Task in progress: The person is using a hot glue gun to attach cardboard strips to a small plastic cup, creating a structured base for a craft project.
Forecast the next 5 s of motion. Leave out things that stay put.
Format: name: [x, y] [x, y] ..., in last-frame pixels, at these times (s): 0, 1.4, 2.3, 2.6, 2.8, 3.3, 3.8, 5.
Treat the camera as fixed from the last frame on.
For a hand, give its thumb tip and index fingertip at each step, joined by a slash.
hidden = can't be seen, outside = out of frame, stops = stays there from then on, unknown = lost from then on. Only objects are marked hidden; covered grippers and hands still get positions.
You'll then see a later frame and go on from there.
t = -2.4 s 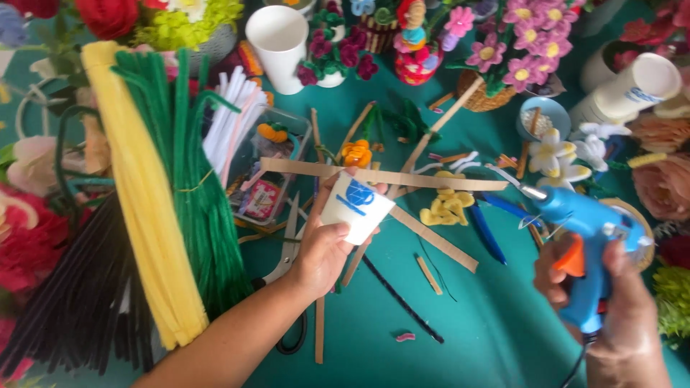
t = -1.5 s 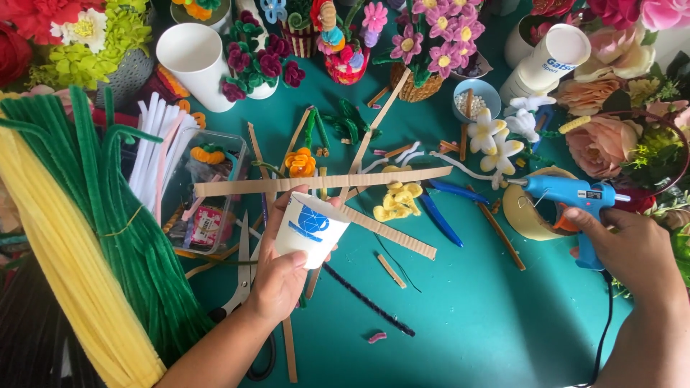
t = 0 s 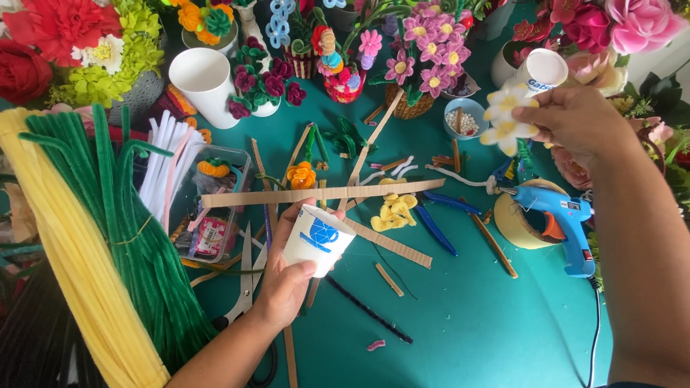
small white cup with blue logo: [318, 240] [302, 222] [305, 229] [304, 230] [302, 230] [301, 228] [303, 230] [309, 235]
wide brown cardboard strip: [389, 244] [366, 184] [323, 233] [323, 236] [323, 237] [319, 236] [316, 240] [317, 247]
white and yellow pipe cleaner flowers: [508, 119] [459, 107] stops
left hand: [313, 262]/[310, 201] [311, 246]/[285, 195] [281, 237]/[289, 195] [279, 237]/[288, 197] [281, 237]/[290, 198] [284, 230]/[281, 197] [279, 230]/[284, 198] [279, 234]/[295, 202]
right hand: [514, 113]/[525, 119] [384, 197]/[373, 187] [341, 259]/[332, 233] [341, 263]/[329, 235] [340, 265]/[328, 237] [342, 263]/[333, 245] stops

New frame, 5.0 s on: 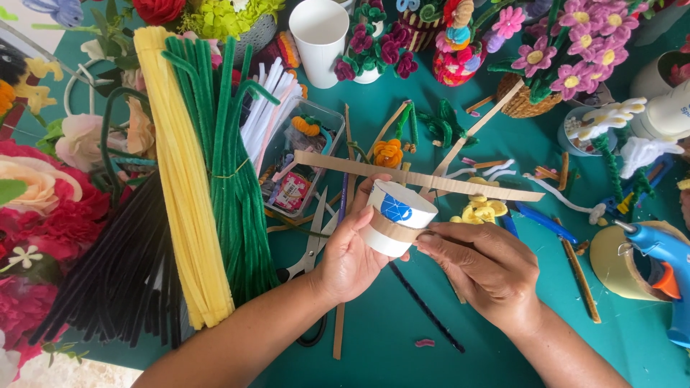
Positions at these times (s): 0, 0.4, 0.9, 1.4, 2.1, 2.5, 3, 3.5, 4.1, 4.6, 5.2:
small white cup with blue logo: [398, 219] [397, 219] [396, 219] [395, 223] [409, 238] [407, 248] [427, 228] [429, 236] [440, 252] [431, 224] [431, 229]
blue hot glue gun: [671, 254] [671, 254] [671, 254] [671, 254] [671, 254] [671, 254] [671, 254] [671, 254] [671, 254] [671, 254] outside
wide brown cardboard strip: [403, 233] [402, 234] [402, 234] [410, 248] [411, 271] [396, 277] [451, 267] [474, 247] [466, 232] [460, 268] [456, 278]
left hand: [370, 210]/[388, 181] [370, 210]/[386, 179] [370, 208]/[389, 181] [368, 217]/[388, 169] [382, 234]/[419, 194] [383, 240]/[409, 177] [426, 259]/[426, 213] [427, 260]/[430, 203] [437, 275]/[440, 224] [430, 262]/[412, 187] [426, 264]/[411, 197]
right hand: [427, 261]/[424, 239] [424, 262]/[424, 240] [423, 260]/[423, 240] [432, 261]/[442, 222] [428, 278]/[439, 209] [417, 294]/[420, 242] [444, 250]/[437, 208] [455, 244]/[443, 227] [472, 239]/[467, 200] outside [688, 291]/outside

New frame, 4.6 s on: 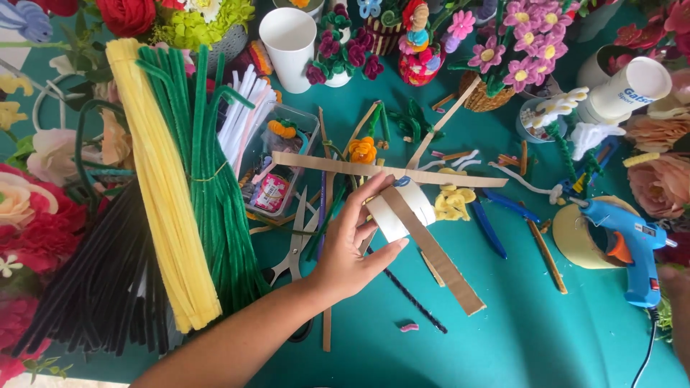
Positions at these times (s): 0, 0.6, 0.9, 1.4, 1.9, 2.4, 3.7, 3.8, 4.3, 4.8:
blue hot glue gun: [632, 231] [640, 231] [636, 229] [689, 218] outside [613, 239] [466, 225] [466, 224] [466, 223] [471, 228]
wide brown cardboard strip: [430, 248] [426, 257] [422, 236] [414, 228] [413, 227] [408, 208] [423, 206] stops
left hand: [403, 245]/[381, 177] [399, 248]/[380, 185] [398, 243]/[373, 173] [400, 241]/[381, 177] [400, 242]/[380, 177] [396, 236]/[388, 187] [398, 240]/[385, 192] stops
right hand: [652, 263]/[648, 276] [637, 257]/[647, 245] [635, 262]/[632, 262] [641, 265]/[628, 259] [648, 266]/[625, 250] [570, 299]/[551, 315] [468, 267]/[462, 256] [468, 264]/[463, 252] [470, 268]/[468, 255] [484, 270]/[478, 254]

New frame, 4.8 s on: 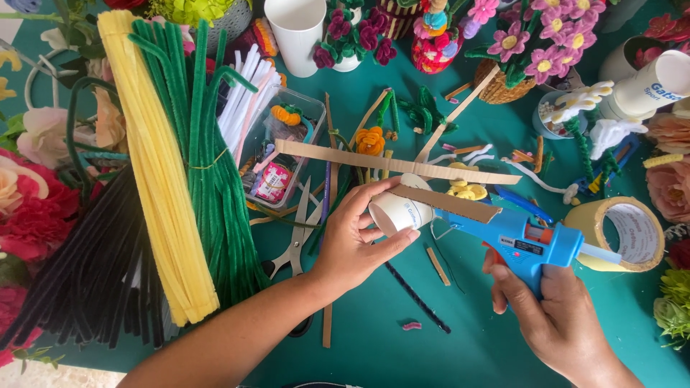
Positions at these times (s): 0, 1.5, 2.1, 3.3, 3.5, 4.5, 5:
blue hot glue gun: [521, 241] [512, 247] [515, 252] [514, 257] [520, 256] [510, 244] [508, 245]
wide brown cardboard strip: [439, 202] [435, 201] [429, 195] [421, 178] [419, 179] [432, 199] [441, 211]
right hand: [500, 273]/[493, 255] [495, 279]/[490, 271] [495, 289]/[498, 266] [493, 289]/[486, 295] [500, 292]/[496, 272] [494, 284]/[498, 261] [491, 284]/[494, 271]

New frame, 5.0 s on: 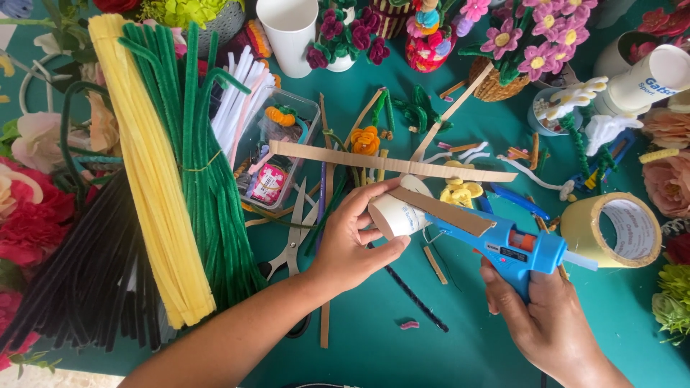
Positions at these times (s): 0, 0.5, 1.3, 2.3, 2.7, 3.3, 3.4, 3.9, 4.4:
blue hot glue gun: [505, 242] [517, 259] [509, 262] [656, 246] [664, 234] [651, 228] [647, 226] [641, 225] [641, 225]
wide brown cardboard strip: [437, 209] [419, 186] [407, 166] [383, 162] [382, 164] [386, 172] [386, 173] [408, 181] [421, 206]
left hand: [405, 243]/[396, 185] [399, 235]/[390, 178] [393, 227]/[387, 178] [393, 223]/[380, 177] [395, 226]/[379, 177] [400, 231]/[390, 182] [401, 231]/[391, 182] [408, 240]/[401, 183] [406, 238]/[401, 184]
right hand: [488, 281]/[491, 269] [501, 296]/[502, 274] [493, 303]/[492, 287] [650, 268]/[613, 275] [649, 243]/[639, 259] [633, 240]/[637, 280] [630, 241]/[644, 280] [610, 234]/[634, 226] [454, 252]/[439, 218]

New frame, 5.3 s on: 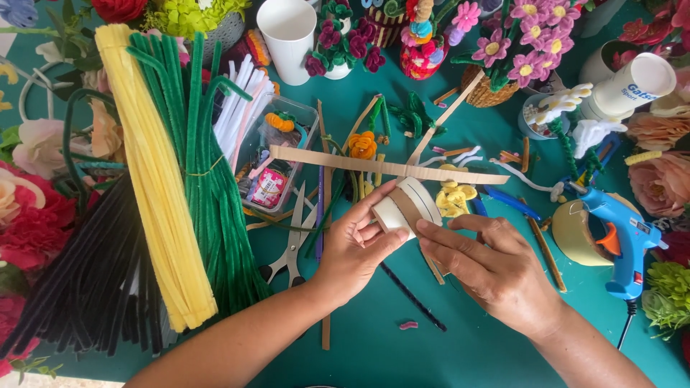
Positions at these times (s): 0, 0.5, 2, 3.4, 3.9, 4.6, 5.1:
small white cup with blue logo: [405, 211] [406, 212] [413, 225] [405, 239] [409, 248] [405, 250] [405, 256]
wide brown cardboard strip: [409, 210] [406, 211] [409, 228] [410, 257] [409, 269] [398, 273] [395, 280]
left hand: [403, 235]/[395, 185] [400, 232]/[393, 186] [427, 266]/[403, 203] [377, 236]/[392, 212] [369, 235]/[402, 207] [363, 227]/[412, 204] [382, 215]/[426, 197]
right hand: [434, 261]/[425, 239] [430, 258]/[419, 239] [422, 243]/[430, 202] [440, 264]/[436, 258] [441, 270]/[440, 264] [440, 277]/[435, 265] [430, 289]/[432, 275]

